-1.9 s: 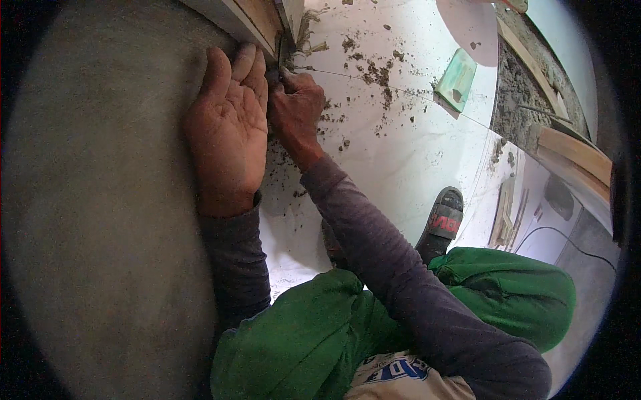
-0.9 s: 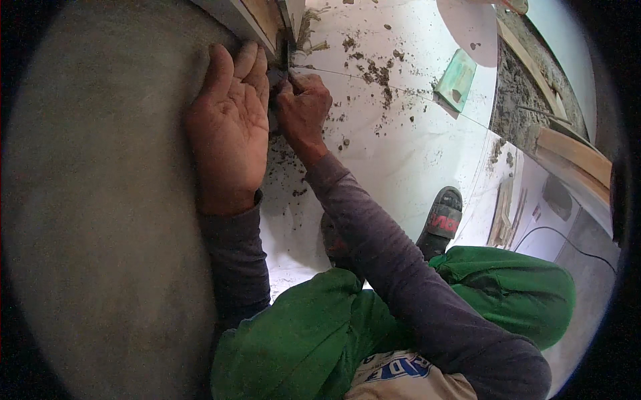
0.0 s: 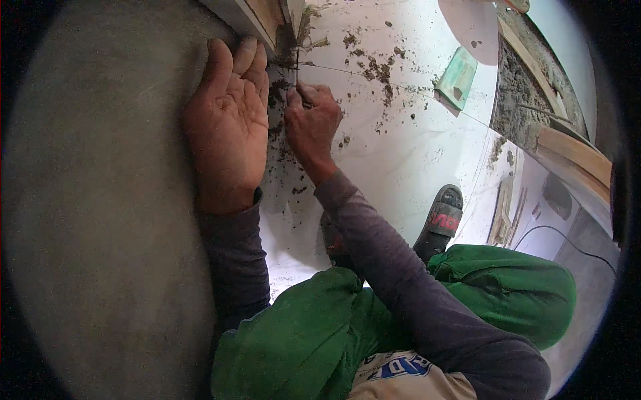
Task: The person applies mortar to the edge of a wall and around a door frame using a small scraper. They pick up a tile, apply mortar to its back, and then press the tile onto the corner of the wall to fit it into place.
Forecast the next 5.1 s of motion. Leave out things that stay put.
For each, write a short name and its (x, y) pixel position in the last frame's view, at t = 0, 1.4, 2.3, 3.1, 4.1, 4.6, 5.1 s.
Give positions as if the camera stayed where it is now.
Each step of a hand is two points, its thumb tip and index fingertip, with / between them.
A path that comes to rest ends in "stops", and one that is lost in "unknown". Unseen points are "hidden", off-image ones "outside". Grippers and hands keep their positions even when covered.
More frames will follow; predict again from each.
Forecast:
small metal scraper with wooden handle: (297, 80) (324, 71) (312, 54) (307, 42) (314, 53) (312, 41) (419, 38)
right hand: (293, 96)/(294, 92) (337, 75)/(335, 68) (323, 50)/(318, 48) (319, 29)/(311, 34) (329, 51)/(326, 51) (331, 39)/(325, 38) (459, 48)/(434, 40)

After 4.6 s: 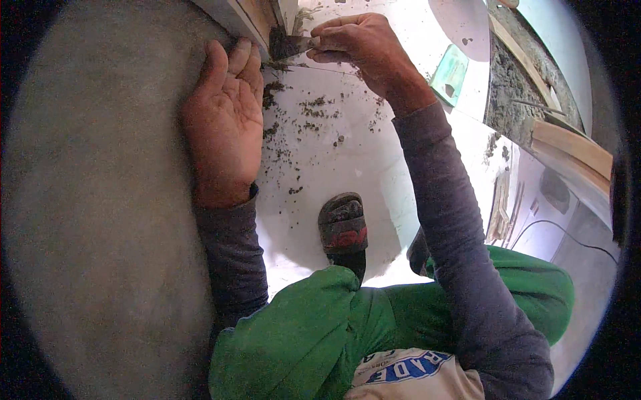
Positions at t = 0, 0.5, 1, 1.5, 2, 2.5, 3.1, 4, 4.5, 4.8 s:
small metal scraper with wooden handle: (303, 43) (407, 36) (447, 47) (461, 52) (472, 27) (529, 62) (498, 29) (487, 83) (446, 69) (473, 96)
right hand: (321, 40)/(316, 40) (446, 44)/(422, 37) (481, 63)/(462, 53) (491, 68)/(471, 57) (498, 39)/(482, 32) (537, 76)/(529, 66) (503, 47)/(500, 35) (488, 97)/(485, 102) (447, 77)/(460, 74) (475, 104)/(479, 99)

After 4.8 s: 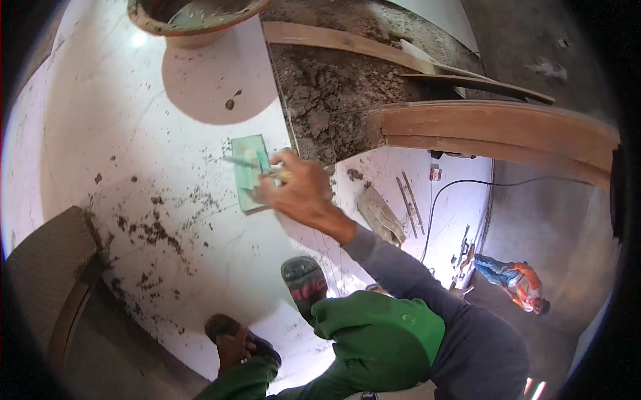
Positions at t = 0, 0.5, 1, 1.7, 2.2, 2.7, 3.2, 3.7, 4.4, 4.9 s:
small metal scraper with wooden handle: (262, 170) (439, 292) (482, 356) (537, 268) hidden hidden hidden hidden hidden hidden
left hand: (244, 330)/(243, 340) (241, 371)/(246, 369) outside outside unknown
right hand: (266, 181)/(274, 166) (438, 308)/(439, 307) (480, 367)/(481, 368) (533, 298)/(534, 298) unknown

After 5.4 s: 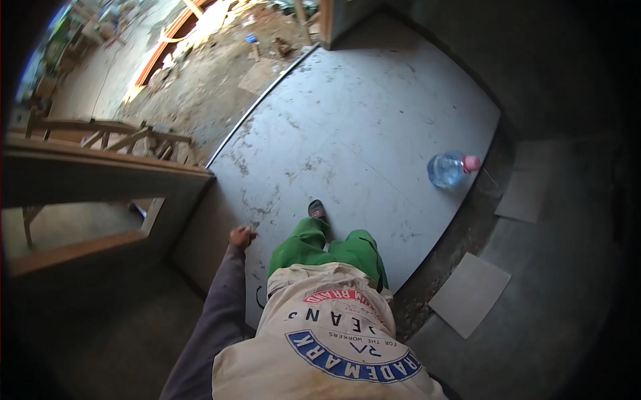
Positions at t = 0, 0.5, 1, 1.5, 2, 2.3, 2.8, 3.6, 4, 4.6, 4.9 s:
small metal scraper with wooden handle: (404, 221) (393, 183) (335, 41) (290, 21) (255, 10) (239, 6) outside outside outside outside outside
white square tile: hidden hidden hidden hidden outside outside outside outside outside outside (197, 5)
left hand: (254, 229)/(256, 231) (279, 184)/(281, 186) (276, 186)/(276, 188) (191, 133)/(195, 134) (208, 106)/(208, 110) (191, 76)/(193, 79) (180, 58)/(183, 61) (217, 51)/(220, 55) (221, 47)/(224, 50) (210, 50)/(213, 54) (181, 35)/(186, 39)
right hand: (389, 298)/(392, 302) (412, 180)/(416, 180) (338, 48)/(343, 50) (326, 82)/(332, 84) (264, 31)/(272, 32) (237, 7)/(242, 9) (254, 1)/(258, 3) outside outside outside outside

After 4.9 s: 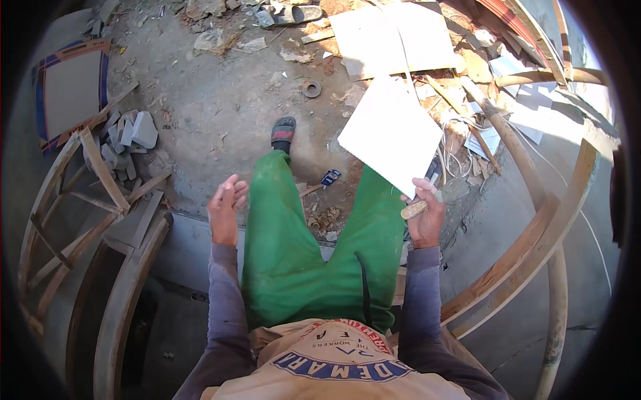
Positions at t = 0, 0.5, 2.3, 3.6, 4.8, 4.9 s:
small metal scraper with wooden handle: (423, 200) (394, 229) (171, 349) (161, 332) hidden hidden
white square tile: (391, 135) (239, 243) (189, 358) (168, 337) (154, 323) (154, 321)
left hand: (227, 188)/(235, 180) (215, 260)/(226, 237) (213, 355)/(210, 350) (203, 321)/(205, 320) (155, 325)/(156, 321) (156, 323)/(156, 319)
right hand: (423, 189)/(417, 181) (352, 223)/(341, 213) (177, 355)/(177, 350) (163, 333)/(162, 332) (155, 327)/(154, 326) (154, 325)/(153, 324)

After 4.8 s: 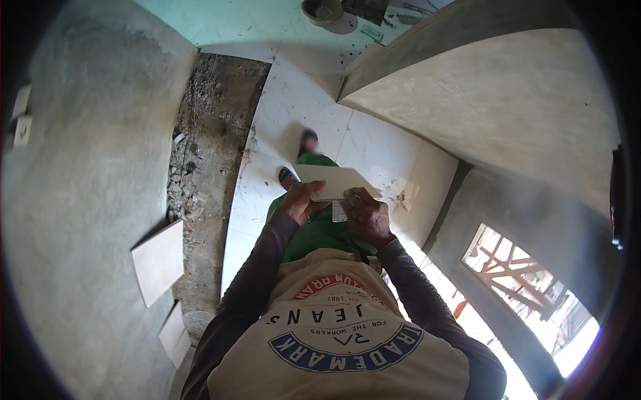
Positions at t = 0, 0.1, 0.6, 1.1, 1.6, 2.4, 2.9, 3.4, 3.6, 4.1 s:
small metal scraper with wooden handle: hidden hidden (364, 146) (367, 162) (356, 137) (379, 154) (376, 164) (376, 156) (377, 153) (368, 136)
white square tile: (335, 182) (325, 166) (317, 117) (348, 140) (340, 124) (369, 138) (369, 147) (366, 138) (368, 136) (351, 123)
left hand: (323, 179)/(326, 178) (312, 169)/(314, 168) (301, 115)/(304, 119) (297, 133)/(300, 134) (329, 115)/(328, 124) (341, 124)/(337, 108) (359, 124)/(349, 110) (345, 129)/(349, 113) (340, 129)/(343, 113) (334, 133)/(335, 136)
right hand: (351, 211)/(345, 199) (344, 195)/(343, 185) (353, 131)/(341, 138) (361, 154)/(352, 157) (350, 131)/(346, 136) (376, 147)/(373, 151) (374, 156)/(372, 160) (373, 148)/(368, 153) (374, 146)/(369, 151) (363, 131)/(358, 135)

